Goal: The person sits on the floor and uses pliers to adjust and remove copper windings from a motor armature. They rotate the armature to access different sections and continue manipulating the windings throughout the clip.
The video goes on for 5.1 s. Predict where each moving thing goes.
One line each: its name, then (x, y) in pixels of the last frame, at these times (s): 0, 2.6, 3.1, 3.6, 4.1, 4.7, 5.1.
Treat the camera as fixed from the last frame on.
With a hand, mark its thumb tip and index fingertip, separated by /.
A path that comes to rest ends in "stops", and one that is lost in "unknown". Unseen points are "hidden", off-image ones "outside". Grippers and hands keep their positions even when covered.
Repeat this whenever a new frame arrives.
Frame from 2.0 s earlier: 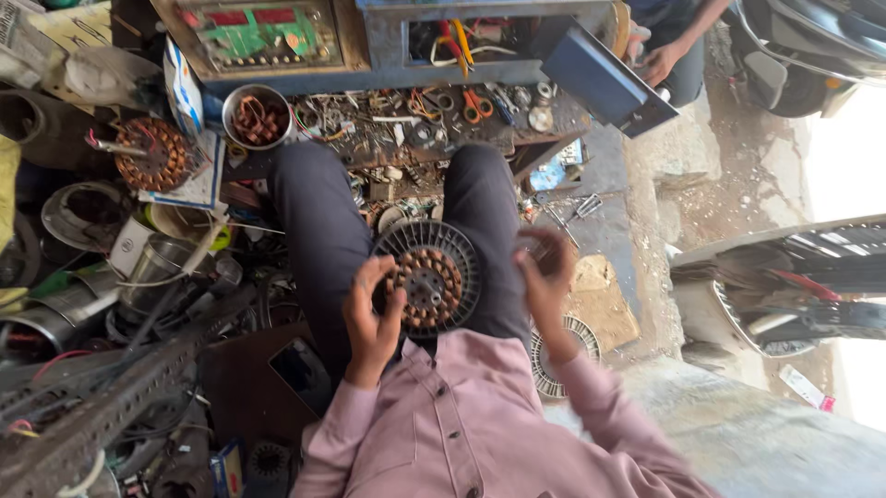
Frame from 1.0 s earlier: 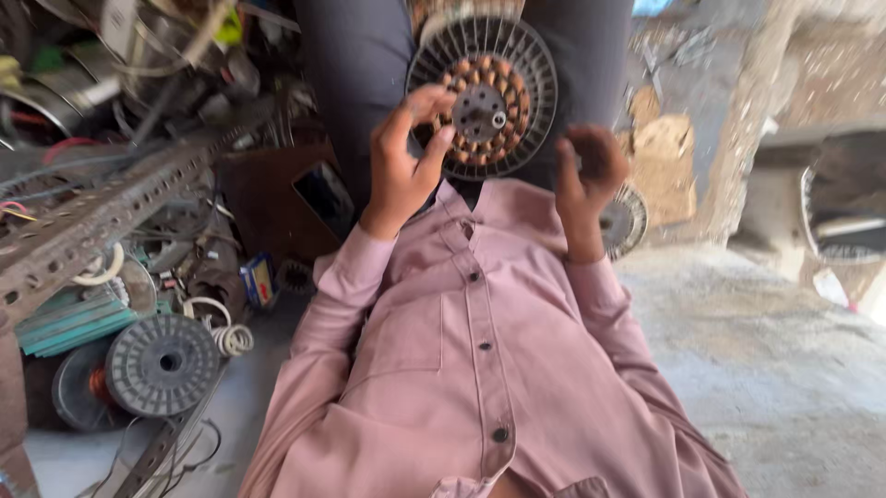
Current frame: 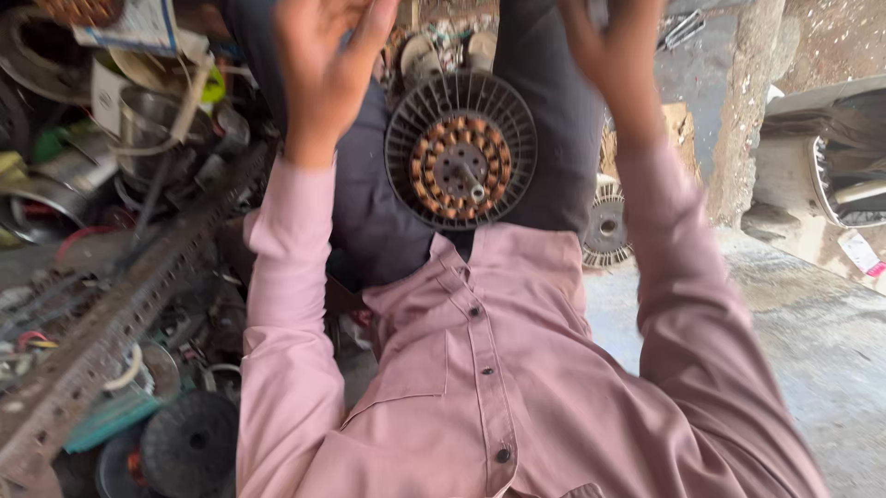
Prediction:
copper-wound motor armature: (461, 166) (461, 166) (461, 167) (450, 177) (460, 179) (449, 180) (449, 175)
cutting pliers with red and yellow handles: hidden (633, 113) (594, 210) (559, 238) (559, 218) (545, 224) (548, 205)
right hand: (562, 17)/outside (599, 190)/(617, 148) (632, 250)/(616, 210) (612, 260)/(591, 231) (614, 235)/(606, 219) (603, 233)/(587, 206) (587, 229)/(591, 225)

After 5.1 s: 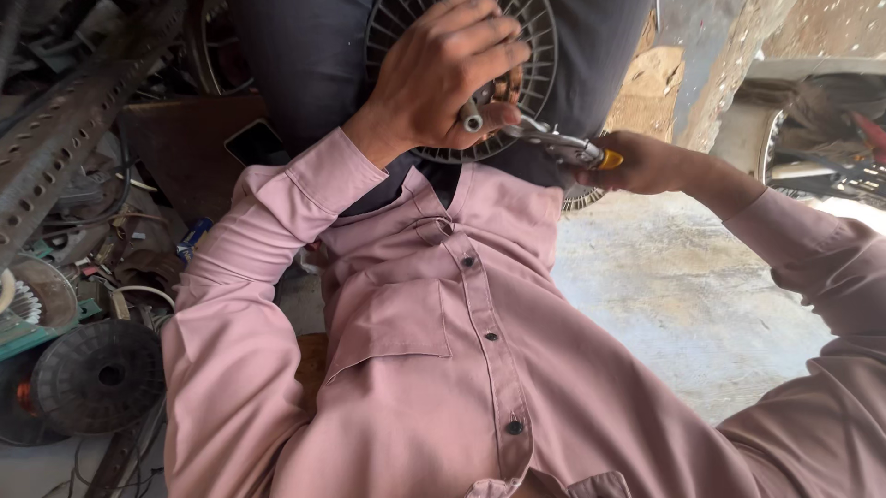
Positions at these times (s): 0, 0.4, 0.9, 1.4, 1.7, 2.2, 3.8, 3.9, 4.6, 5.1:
cutting pliers with red and yellow handles: (570, 149) (566, 152) (584, 157) (574, 165) (566, 146) (569, 153) (587, 164) (585, 166) (586, 152) (585, 154)
left hand: (511, 124)/(516, 54) (524, 117)/(528, 51) (524, 95)/(514, 33) (519, 132)/(524, 39) (524, 99)/(524, 44) (532, 107)/(538, 45) (527, 129)/(512, 42) (528, 133)/(515, 49) (519, 128)/(505, 62) (520, 131)/(508, 62)
right hand: (582, 184)/(583, 180) (564, 178)/(587, 176) (585, 192)/(604, 180) (577, 201)/(599, 192) (567, 168)/(582, 162) (567, 185)/(598, 159) (599, 201)/(622, 192) (597, 200)/(620, 192) (596, 186)/(618, 179) (597, 181)/(619, 176)

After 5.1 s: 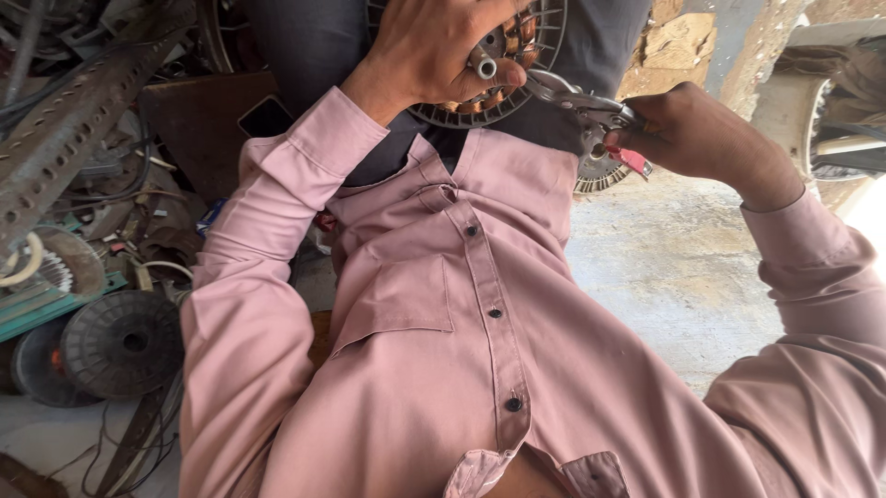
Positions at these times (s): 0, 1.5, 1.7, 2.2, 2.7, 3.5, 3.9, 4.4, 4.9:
copper-wound motor armature: (482, 55) (496, 56) (499, 63) (500, 55) (507, 56) (487, 56) (477, 47) (476, 57) (488, 53)
cutting pliers with red and yellow handles: (597, 111) (568, 117) (565, 122) (566, 116) (570, 121) (588, 124) (573, 130) (564, 119) (573, 122)
left hand: (519, 83)/(508, 12) (522, 71)/outside (525, 76)/outside (531, 60)/outside (516, 70)/(542, 8) (535, 41)/outside (529, 50)/outside (517, 44)/outside (520, 48)/outside
right hand: (610, 138)/(635, 133) (587, 163)/(587, 158) (569, 159)/(591, 158) (577, 155)/(603, 146) (584, 165)/(580, 146) (588, 165)/(610, 159) (583, 170)/(613, 167) (562, 139)/(589, 125) (580, 164)/(590, 133)

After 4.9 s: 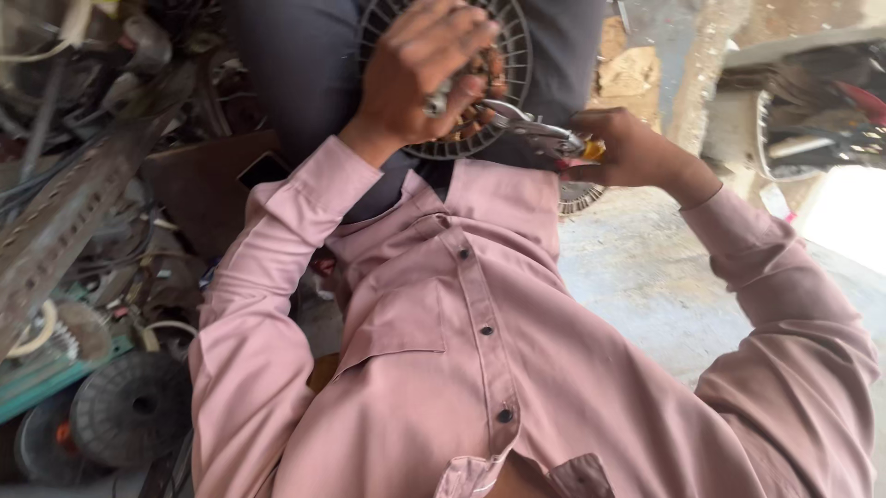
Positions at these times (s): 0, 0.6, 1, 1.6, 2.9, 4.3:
copper-wound motor armature: (457, 87) (461, 87) (464, 90) (460, 88) (472, 78) (473, 82)
cutting pliers with red and yellow handles: (548, 137) (544, 137) (543, 146) (552, 136) (541, 133) (532, 127)
left hand: (483, 78)/(494, 23) (488, 83)/(495, 34) (483, 75)/(492, 26) (477, 80)/(495, 37) (476, 60)/(499, 15) (485, 58)/(509, 10)
right hand: (562, 174)/(566, 145) (553, 169)/(576, 165) (557, 171)/(566, 160) (581, 170)/(584, 155) (561, 168)/(575, 159) (542, 167)/(574, 165)

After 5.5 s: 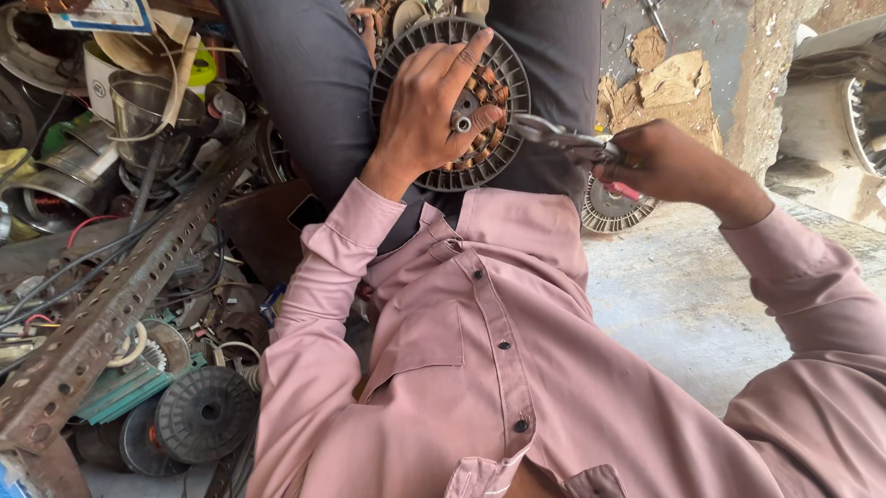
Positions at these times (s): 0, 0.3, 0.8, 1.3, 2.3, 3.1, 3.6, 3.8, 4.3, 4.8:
copper-wound motor armature: (461, 113) (461, 122) (455, 129) (459, 130) (471, 133) (470, 132) (470, 137) (468, 137) (470, 130) (472, 122)
cutting pliers with red and yellow handles: (580, 147) (568, 143) (553, 151) (533, 151) (538, 149) (557, 154) (569, 165) (572, 159) (564, 159) (556, 149)
left hand: (505, 111)/(486, 24) (502, 130)/(495, 44) (496, 138)/(508, 77) (493, 129)/(504, 78) (484, 122)/(506, 84) (484, 113)/(507, 76) (461, 122)/(502, 98) (463, 119)/(501, 87) (465, 113)/(507, 74) (476, 100)/(504, 57)
right hand: (593, 175)/(612, 174) (588, 166)/(607, 167) (562, 167)/(584, 158) (548, 176)/(573, 162) (552, 178)/(579, 164) (599, 183)/(602, 174) (604, 191)/(589, 176) (609, 198)/(602, 187) (565, 182)/(588, 175) (573, 184)/(574, 147)

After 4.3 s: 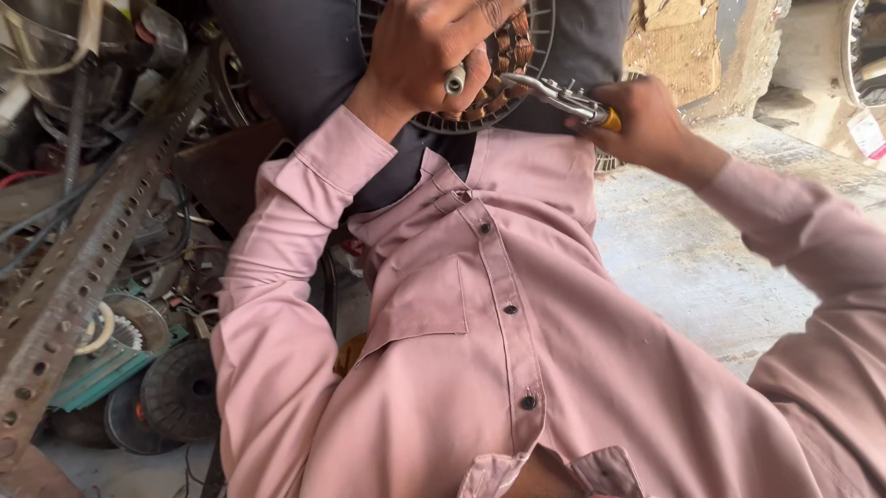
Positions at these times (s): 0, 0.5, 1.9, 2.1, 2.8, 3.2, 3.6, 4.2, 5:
copper-wound motor armature: (475, 64) (476, 53) (471, 44) (475, 39) (455, 55) (455, 59) (468, 54) (466, 58) (472, 61)
cutting pliers with red and yellow handles: (568, 101) (566, 89) (610, 96) (596, 103) (575, 96) (578, 91) (579, 91) (590, 95) (596, 86)
left hand: (467, 42)/outside (481, 24)/outside (493, 1)/outside (500, 3)/outside (461, 25)/outside (474, 39)/outside (479, 36)/outside (496, 34)/outside (477, 35)/outside
right hand: (569, 128)/(593, 119) (583, 131)/(587, 87) (626, 146)/(638, 129) (611, 150)/(634, 136) (581, 133)/(611, 119) (572, 117)/(606, 103) (572, 114)/(597, 103) (613, 134)/(600, 113) (583, 129)/(598, 120)

